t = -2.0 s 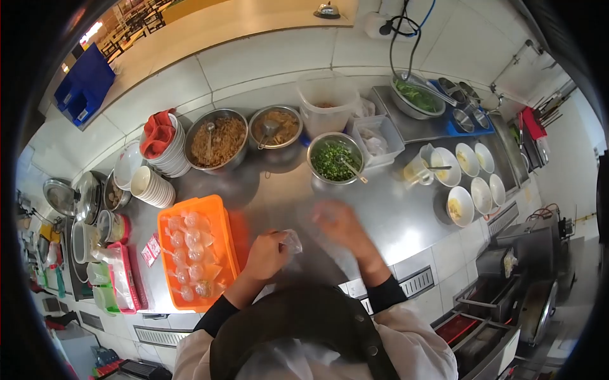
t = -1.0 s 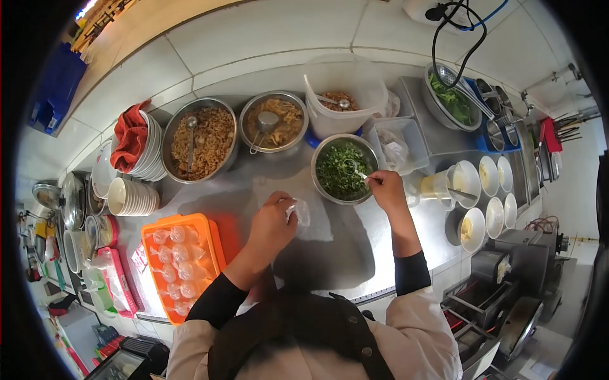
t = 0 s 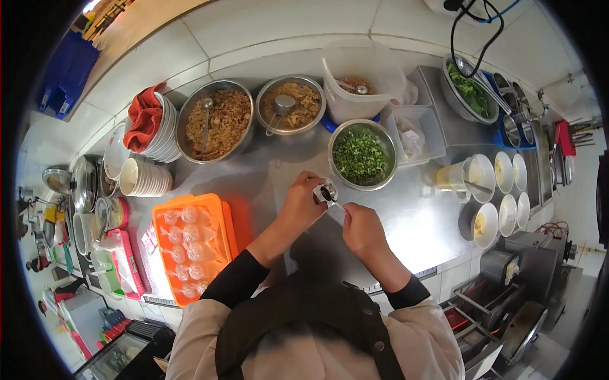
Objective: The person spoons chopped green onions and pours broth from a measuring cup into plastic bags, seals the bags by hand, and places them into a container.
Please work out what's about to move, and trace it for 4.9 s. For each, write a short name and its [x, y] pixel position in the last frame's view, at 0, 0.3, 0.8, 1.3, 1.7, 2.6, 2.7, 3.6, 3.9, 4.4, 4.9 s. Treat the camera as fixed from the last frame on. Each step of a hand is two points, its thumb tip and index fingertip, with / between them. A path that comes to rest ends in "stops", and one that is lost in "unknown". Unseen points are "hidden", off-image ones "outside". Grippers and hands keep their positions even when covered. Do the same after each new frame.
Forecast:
small clear plastic bag: [324, 194] [328, 192] [328, 194] [324, 193] [325, 190] [301, 179] [293, 179] [158, 324] [118, 326] [114, 332] [111, 330]
small metal scoop spoon: [335, 201] [338, 198] [338, 198] [342, 203] [337, 197] [381, 174] [380, 178] hidden hidden hidden hidden
translucent plastic measuring cup: [101, 261] [101, 261] [101, 261] [101, 261] [101, 261] [101, 261] [101, 261] [101, 261] [101, 261] [96, 262] [93, 280]
left hand: [324, 205]/[327, 183] [327, 206]/[329, 183] [330, 204]/[328, 182] [325, 204]/[323, 183] [328, 201]/[326, 179] [284, 178]/[287, 160] [281, 181]/[282, 163] [151, 325]/[142, 315] [121, 331]/[115, 323] [116, 335]/[111, 327] [113, 332]/[108, 326]
right hand: [347, 215]/[345, 212] [349, 214]/[348, 211] [353, 213]/[348, 201] [357, 212]/[353, 209] [352, 216]/[345, 201] [387, 187]/[394, 176] [387, 189]/[395, 178] [155, 317]/[149, 314] [102, 307]/[98, 300] [98, 264]/[100, 266] [96, 285]/[96, 282]

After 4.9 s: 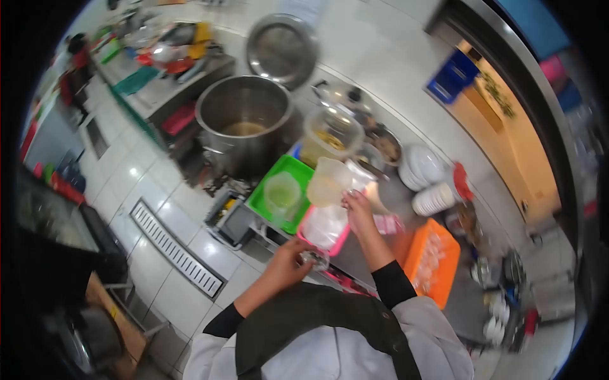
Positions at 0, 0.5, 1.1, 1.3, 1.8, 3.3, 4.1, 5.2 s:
small clear plastic bag: [315, 259] [372, 258] [386, 249] [387, 247] [388, 246] [384, 244] [382, 242] [379, 245]
translucent plastic measuring cup: [329, 182] [412, 261] [407, 261] [408, 257] [410, 253] [416, 252] [384, 189] [301, 168]
left hand: [313, 265]/[315, 250] [369, 265]/[373, 251] [381, 253]/[389, 244] [382, 252]/[390, 243] [383, 250]/[391, 241] [379, 247]/[387, 240] [382, 243]/[391, 231] [377, 248]/[384, 239]
right hand: [346, 195]/[344, 193] [419, 276]/[419, 271] [411, 275]/[415, 275] [411, 270]/[416, 267] [412, 265]/[418, 263] [417, 264]/[423, 263] [396, 210]/[397, 200] [386, 249]/[385, 248]

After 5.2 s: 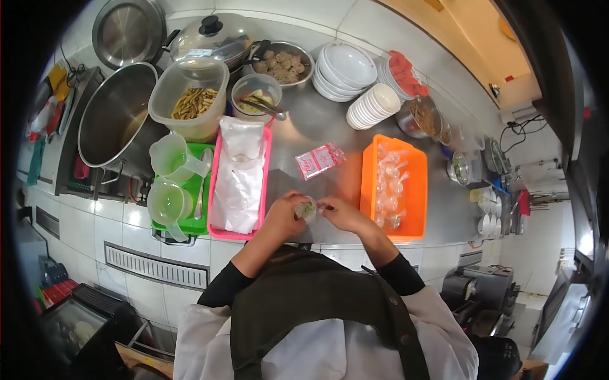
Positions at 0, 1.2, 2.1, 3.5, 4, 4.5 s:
small clear plastic bag: [305, 209] [321, 219] [327, 221] [322, 209] [324, 198] [325, 203]
left hand: [302, 219]/[308, 201] [314, 213]/[301, 212] [317, 213]/[311, 212] [319, 219]/[320, 186] [321, 203]/[321, 201] [319, 201]/[322, 198]
right hand: [318, 208]/[318, 206] [337, 205]/[336, 203] [343, 203]/[338, 199] [324, 203]/[324, 199] [336, 188]/[335, 188] [337, 193]/[337, 192]

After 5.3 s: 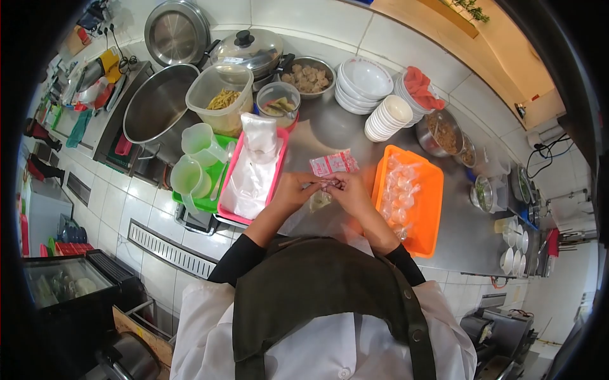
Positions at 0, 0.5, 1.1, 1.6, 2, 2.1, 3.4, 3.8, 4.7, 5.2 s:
small clear plastic bag: [320, 196] [326, 193] [329, 187] [330, 191] [330, 197] [329, 196] [325, 185] [325, 188] [324, 204] [323, 202]
left hand: [320, 186]/[321, 179] [329, 200]/[330, 184] [324, 195]/[322, 191] [330, 196]/[329, 194] [329, 190]/[330, 185] [325, 186]/[326, 182] [322, 194]/[320, 184] [321, 191]/[321, 186] [325, 205]/[326, 199] [322, 204]/[323, 192]
right hand: [325, 187]/[325, 183] [330, 184]/[332, 185] [342, 179]/[342, 182] [334, 182]/[335, 185] [338, 189]/[341, 189] [340, 193]/[343, 192] [331, 177]/[331, 179] [333, 174]/[334, 176] [331, 204]/[331, 206] [321, 194]/[326, 202]

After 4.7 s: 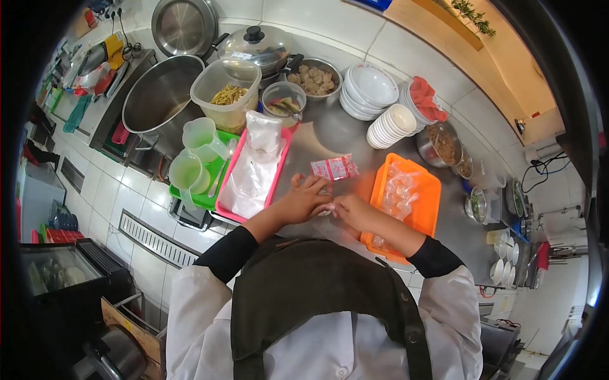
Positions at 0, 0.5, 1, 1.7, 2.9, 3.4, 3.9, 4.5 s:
small clear plastic bag: [325, 208] [325, 206] [314, 204] [315, 202] [323, 199] [328, 199] [313, 179] [377, 147]
left hand: [327, 209]/[328, 203] [323, 208]/[325, 196] [316, 210]/[319, 197] [315, 209]/[319, 197] [321, 206]/[324, 201] [328, 204]/[328, 188] [320, 177]/[330, 175] [370, 164]/[368, 176]
right hand: [333, 209]/[333, 211] [324, 199]/[328, 206] [313, 202]/[318, 212] [314, 202]/[314, 199] [327, 199]/[326, 188] [331, 181]/[334, 179] [321, 193]/[322, 186] [360, 185]/[356, 186]

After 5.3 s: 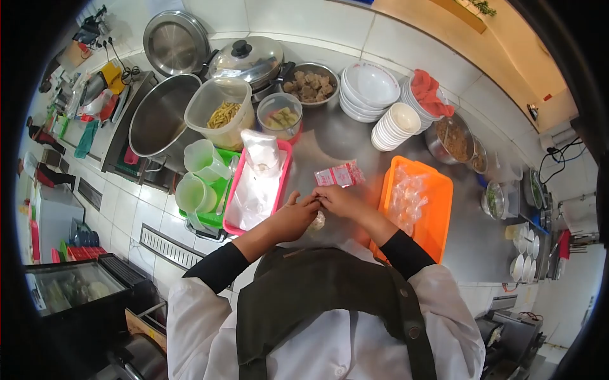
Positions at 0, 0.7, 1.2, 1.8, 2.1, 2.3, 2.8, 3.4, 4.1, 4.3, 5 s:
left hand: [307, 222]/[309, 219] [311, 226]/[322, 221] [313, 226]/[320, 220] [322, 214]/[316, 213] [319, 212]/[314, 210] [313, 209]/[313, 207] [314, 206]/[316, 205] [312, 207]/[312, 201] [313, 208]/[314, 205] stops
right hand: [320, 200]/[315, 198] [326, 214]/[324, 214] [325, 216]/[323, 214] [328, 222]/[327, 218] [326, 217]/[324, 211] [323, 213]/[318, 209] [318, 208]/[320, 202] stops

